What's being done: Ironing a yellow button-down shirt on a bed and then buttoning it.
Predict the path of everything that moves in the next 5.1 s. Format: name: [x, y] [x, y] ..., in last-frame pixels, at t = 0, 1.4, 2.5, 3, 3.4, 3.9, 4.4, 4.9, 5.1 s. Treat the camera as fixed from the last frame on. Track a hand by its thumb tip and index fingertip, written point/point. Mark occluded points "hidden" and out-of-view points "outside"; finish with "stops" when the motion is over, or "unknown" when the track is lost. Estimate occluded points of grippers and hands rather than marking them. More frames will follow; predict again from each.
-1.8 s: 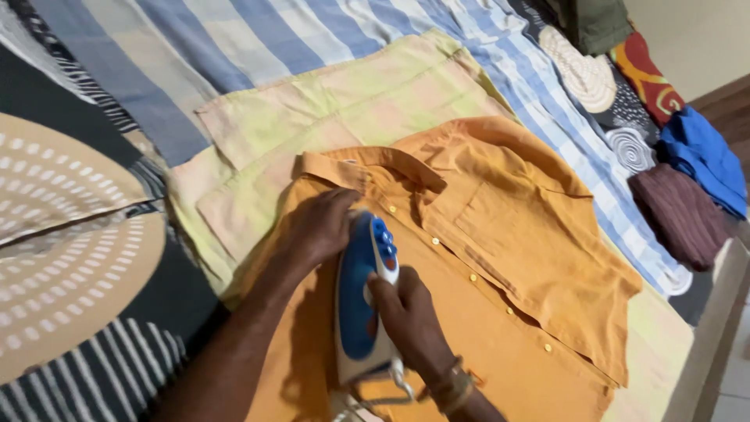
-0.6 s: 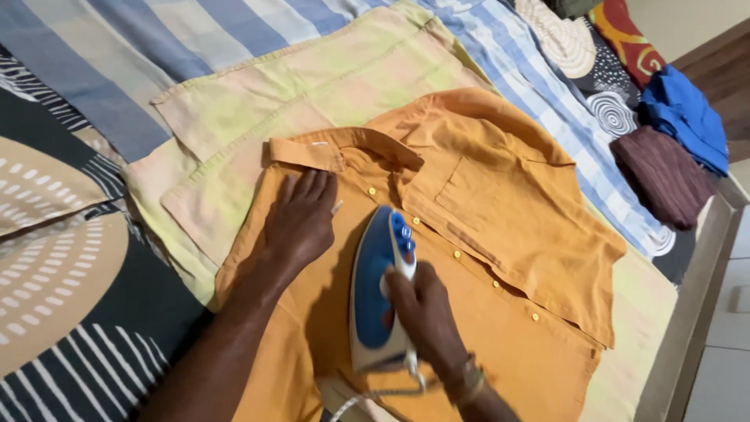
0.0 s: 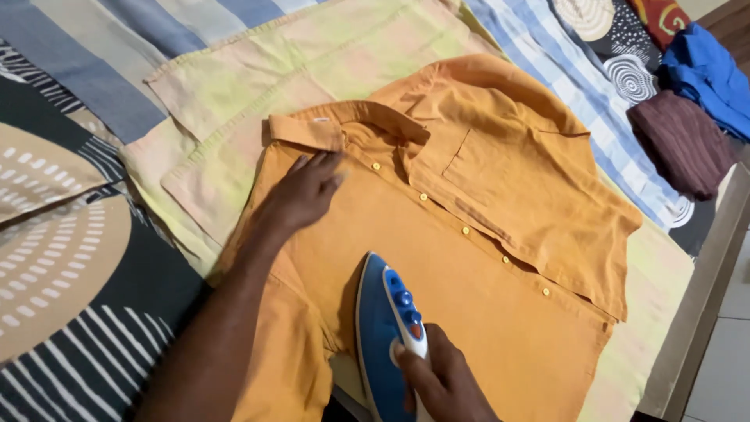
blue and white steam iron: [390, 340] [315, 249] [311, 250] [308, 260] [332, 281] [326, 274] [319, 245] [321, 270] [316, 241]
left hand: [341, 181]/[342, 156] [257, 114]/[303, 117] [279, 153]/[261, 163] [277, 152]/[259, 162] [279, 147]/[262, 159] [272, 155]/[261, 150] [263, 164]/[283, 145] [274, 163]/[287, 147] [277, 161]/[285, 150]
right hand: [403, 342]/[402, 347] [311, 222]/[331, 244] [303, 232]/[327, 248] [294, 242]/[326, 257] [329, 259]/[349, 279] [319, 249]/[339, 265] [309, 216]/[332, 237] [317, 244]/[322, 268] [320, 206]/[322, 239]

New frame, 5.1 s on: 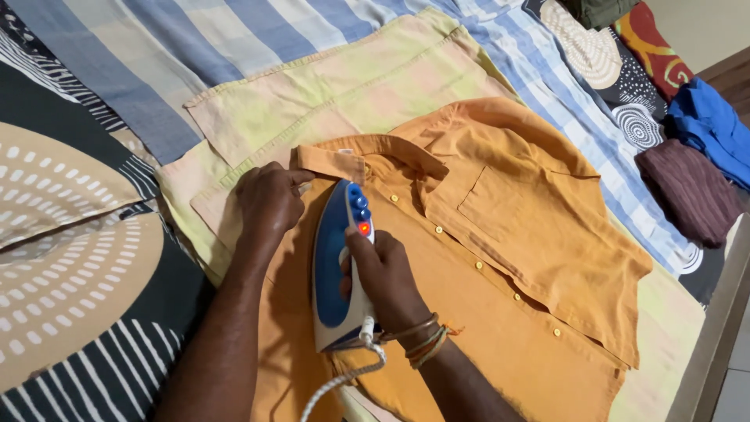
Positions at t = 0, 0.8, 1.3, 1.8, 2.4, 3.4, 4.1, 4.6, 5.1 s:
blue and white steam iron: [342, 267] [367, 290] [407, 288] [449, 360] [497, 331] [575, 414] outside outside outside
left hand: [301, 189]/[308, 178] [347, 205]/[363, 186] [368, 216]/[362, 183] [372, 217]/[367, 183] [409, 254]/[404, 208] [426, 272]/[390, 219] [426, 269]/[388, 215] [431, 266]/[391, 214] [433, 264]/[391, 211]
right hand: [348, 234]/[347, 266] [378, 256]/[373, 289] [426, 259]/[415, 288] [464, 328]/[454, 355] [489, 313]/[479, 335] [590, 382]/[573, 397] outside outside outside

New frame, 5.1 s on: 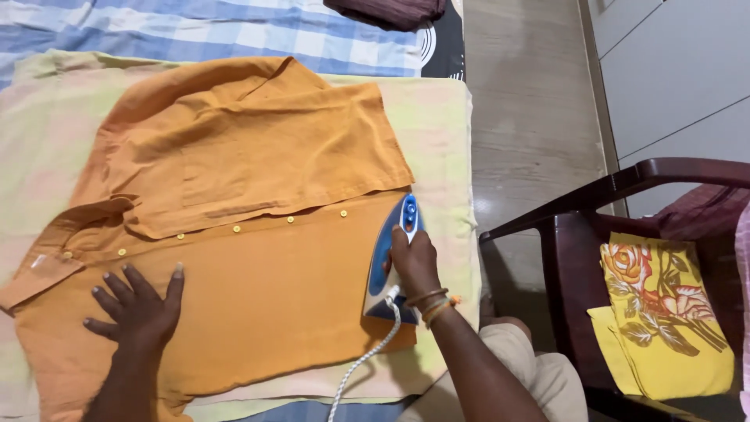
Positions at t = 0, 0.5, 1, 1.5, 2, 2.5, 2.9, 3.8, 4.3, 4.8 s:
blue and white steam iron: [396, 260] [378, 292] [390, 258] [391, 282] [289, 339] [226, 357] [198, 337] [359, 309] [377, 288] [284, 354]
left hand: [180, 275]/[123, 269] [190, 275]/[136, 273] [237, 270]/[174, 263] [242, 273]/[180, 266] [174, 293]/[130, 276] [143, 295]/[96, 280] [136, 294]/[96, 277] [141, 291]/[100, 279] [137, 292]/[96, 281] [126, 323]/[79, 298]
right hand: [394, 223]/[396, 243] [373, 258]/[376, 274] [383, 224]/[387, 243] [383, 257]/[385, 273] [270, 330]/[291, 336] [214, 347]/[229, 354] [165, 332]/[199, 329] [352, 282]/[363, 297] [376, 263]/[382, 284] [279, 332]/[291, 342]

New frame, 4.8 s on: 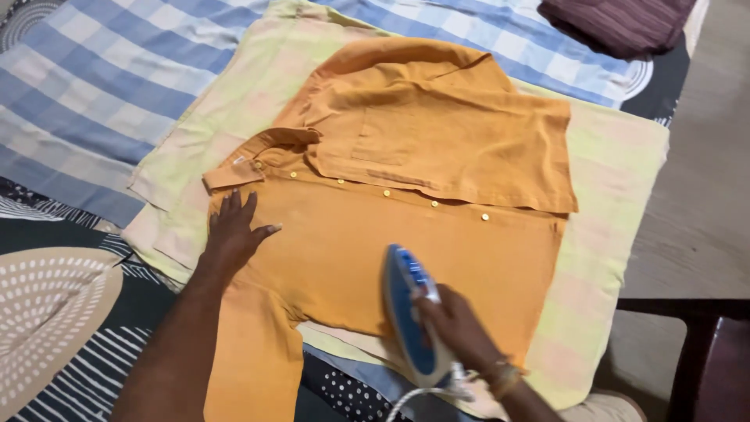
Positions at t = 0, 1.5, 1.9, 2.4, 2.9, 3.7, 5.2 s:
blue and white steam iron: [416, 314] [279, 245] [313, 295] [402, 332] [352, 278] [510, 309] [391, 341]
left hand: [279, 228]/[252, 193] [240, 188]/[244, 193] [235, 197]/[240, 210] [298, 232]/[260, 210] [303, 236]/[285, 210] [332, 234]/[293, 215] [356, 221]/[344, 226]
right hand: [421, 293]/[422, 306] [261, 232]/[284, 245] [296, 286]/[316, 292] [391, 314]/[406, 325] [334, 260]/[350, 268] [509, 278]/[511, 296] [381, 335]/[392, 344]

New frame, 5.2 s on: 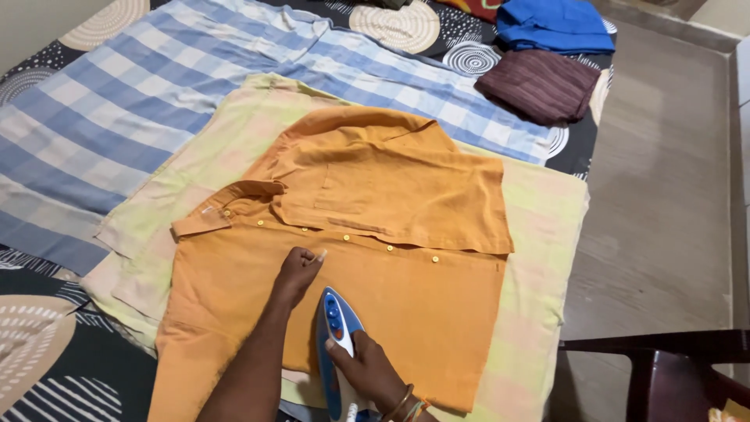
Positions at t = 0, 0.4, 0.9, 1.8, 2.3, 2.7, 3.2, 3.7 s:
blue and white steam iron: [341, 349] [351, 363] [405, 354] [500, 344] [498, 353] [472, 361] [356, 359] [390, 354]
yellow-orange button-down shirt: [336, 239] [336, 239] [348, 237] [346, 247] [323, 259] stops
left hand: [323, 255]/[313, 261] [321, 270]/[314, 272] [211, 330]/[175, 327] [165, 352]/[164, 353] [154, 350]/[103, 350] [407, 333]/[398, 342] [355, 350]/[361, 353] [403, 332]/[366, 303]
right hand: [331, 343]/[343, 355] [344, 364]/[354, 366] [412, 343]/[405, 343] [509, 329]/[499, 323] [510, 333]/[498, 331] [476, 343]/[469, 335] [384, 378]/[383, 360] [634, 344]/[635, 335]

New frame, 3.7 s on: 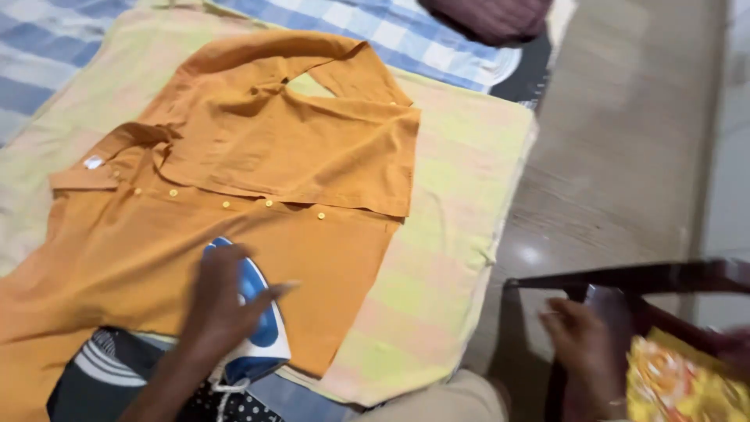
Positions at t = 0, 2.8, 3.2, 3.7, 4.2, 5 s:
blue and white steam iron: [248, 311] [260, 285] stops
yellow-orange button-down shirt: [229, 205] [229, 205] [252, 177] [254, 180] stops

